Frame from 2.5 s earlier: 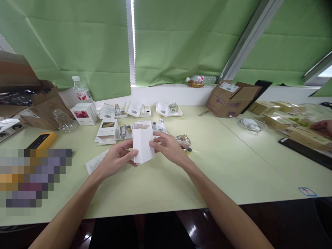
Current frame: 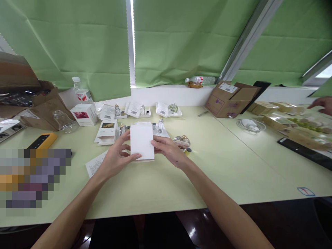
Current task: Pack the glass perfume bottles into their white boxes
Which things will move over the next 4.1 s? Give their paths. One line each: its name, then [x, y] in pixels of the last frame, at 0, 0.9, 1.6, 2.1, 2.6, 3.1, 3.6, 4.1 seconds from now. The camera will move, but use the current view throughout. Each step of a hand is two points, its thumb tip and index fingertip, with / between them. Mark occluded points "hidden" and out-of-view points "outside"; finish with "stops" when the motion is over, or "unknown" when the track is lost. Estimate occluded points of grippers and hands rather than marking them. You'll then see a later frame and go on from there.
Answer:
plain white cardboard box insert: [142, 142] [142, 142] [142, 141] [145, 148] stops
left hand: [140, 154]/[132, 130] [134, 146]/[132, 132] [136, 148]/[134, 135] [140, 153]/[141, 142] [136, 149]/[136, 138] [138, 151]/[137, 140] [137, 152]/[140, 144] [138, 152]/[140, 145]
right hand: [152, 141]/[143, 138] [152, 140]/[144, 137] [152, 145]/[146, 140] [150, 149]/[149, 147] [150, 148]/[147, 137] [152, 150]/[149, 139] [151, 150]/[150, 143] [151, 149]/[150, 145]

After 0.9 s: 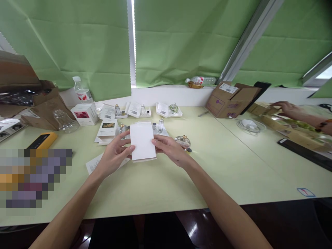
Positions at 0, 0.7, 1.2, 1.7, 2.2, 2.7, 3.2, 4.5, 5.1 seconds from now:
plain white cardboard box insert: [143, 142] [143, 141] [145, 148] [144, 149] [144, 149] [143, 149] [144, 149] [143, 150] [143, 154]
left hand: [135, 146]/[132, 132] [136, 148]/[135, 135] [140, 153]/[141, 142] [137, 149]/[137, 138] [139, 151]/[137, 140] [138, 152]/[141, 144] stops
right hand: [152, 140]/[144, 137] [152, 145]/[146, 140] [150, 149]/[150, 147] [151, 148]/[147, 137] [152, 150]/[149, 139] [152, 150]/[151, 143] [151, 149]/[151, 145] [152, 151]/[147, 146] [151, 153]/[148, 149]

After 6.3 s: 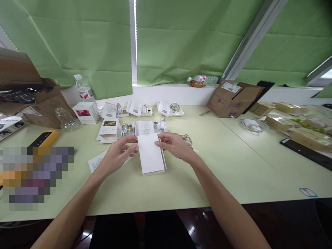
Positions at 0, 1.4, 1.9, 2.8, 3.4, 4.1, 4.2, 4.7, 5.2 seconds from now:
plain white cardboard box insert: [151, 154] [155, 151] [164, 153] [170, 158] stops
white perfume box with printed text: [105, 162] [116, 163] [117, 167] [119, 164] [120, 168] [126, 166] [128, 167] [140, 165] [144, 166]
left hand: [138, 146]/[139, 139] [127, 147]/[124, 144] [132, 153]/[128, 146] [126, 141]/[127, 144] [130, 144]/[129, 148] [134, 145]/[135, 148] [135, 146]/[136, 147] [140, 150]/[140, 136] [141, 158]/[144, 145]
right hand: [157, 143]/[154, 142] [147, 161]/[143, 159] [150, 152]/[147, 154] [147, 160]/[141, 154] [141, 182]/[135, 176] [146, 157]/[144, 160] [148, 154]/[143, 154] [159, 143]/[155, 143] [157, 142]/[154, 136]

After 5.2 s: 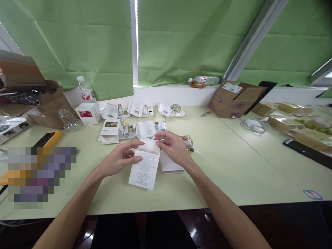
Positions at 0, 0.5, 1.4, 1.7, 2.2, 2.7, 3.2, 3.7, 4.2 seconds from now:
right hand: [157, 142]/[155, 137] [158, 141]/[156, 136] [157, 141]/[157, 139] [159, 139]/[156, 140] [160, 140]/[159, 142] [162, 136]/[159, 139] [160, 139]/[158, 142] [159, 137]/[156, 142] [158, 138]/[154, 138]

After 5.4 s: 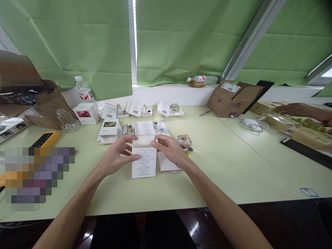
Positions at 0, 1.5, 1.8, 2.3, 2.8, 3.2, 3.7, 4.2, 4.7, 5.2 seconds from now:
plain white cardboard box insert: [169, 159] [169, 159] [169, 159] [169, 159] [168, 159] [172, 160] [166, 159] [163, 159] [161, 162] [162, 157]
white perfume box with printed text: [144, 160] [141, 149] stops
left hand: [140, 155]/[138, 142] [135, 148]/[136, 138] [133, 145]/[132, 137] stops
right hand: [152, 142]/[149, 144] [156, 141]/[149, 131] [164, 134]/[161, 133] [162, 142]/[169, 141] [163, 145]/[175, 148] [163, 152]/[178, 155] [160, 162]/[168, 148] [161, 157]/[166, 149] [152, 161]/[160, 141] [158, 159]/[159, 135]

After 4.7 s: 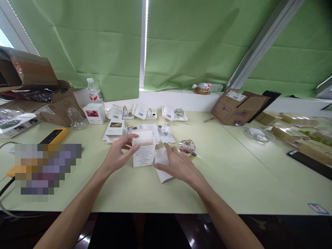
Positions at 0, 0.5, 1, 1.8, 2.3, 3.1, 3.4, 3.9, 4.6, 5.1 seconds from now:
plain white cardboard box insert: [165, 164] [166, 160] [168, 159] [179, 137] [184, 123] [150, 125] [146, 125] [146, 124] stops
white perfume box with printed text: [144, 151] [144, 152] [142, 153] [151, 147] [151, 151] [152, 156] [150, 154] [148, 153] stops
left hand: [139, 145]/[140, 138] [139, 145]/[140, 139] [137, 144]/[138, 138] [147, 135]/[148, 133] [147, 140]/[148, 137] [149, 141]/[151, 135] [146, 138]/[149, 133] [144, 138]/[146, 131] [141, 137]/[146, 132] [140, 134]/[145, 129]
right hand: [156, 163]/[164, 145] [161, 162]/[164, 138] [164, 155]/[166, 149] [177, 133]/[180, 131] [188, 120]/[191, 116] [153, 121]/[153, 120] [154, 125]/[151, 123] [160, 127]/[152, 128] [158, 132]/[152, 128] [157, 133]/[153, 131]

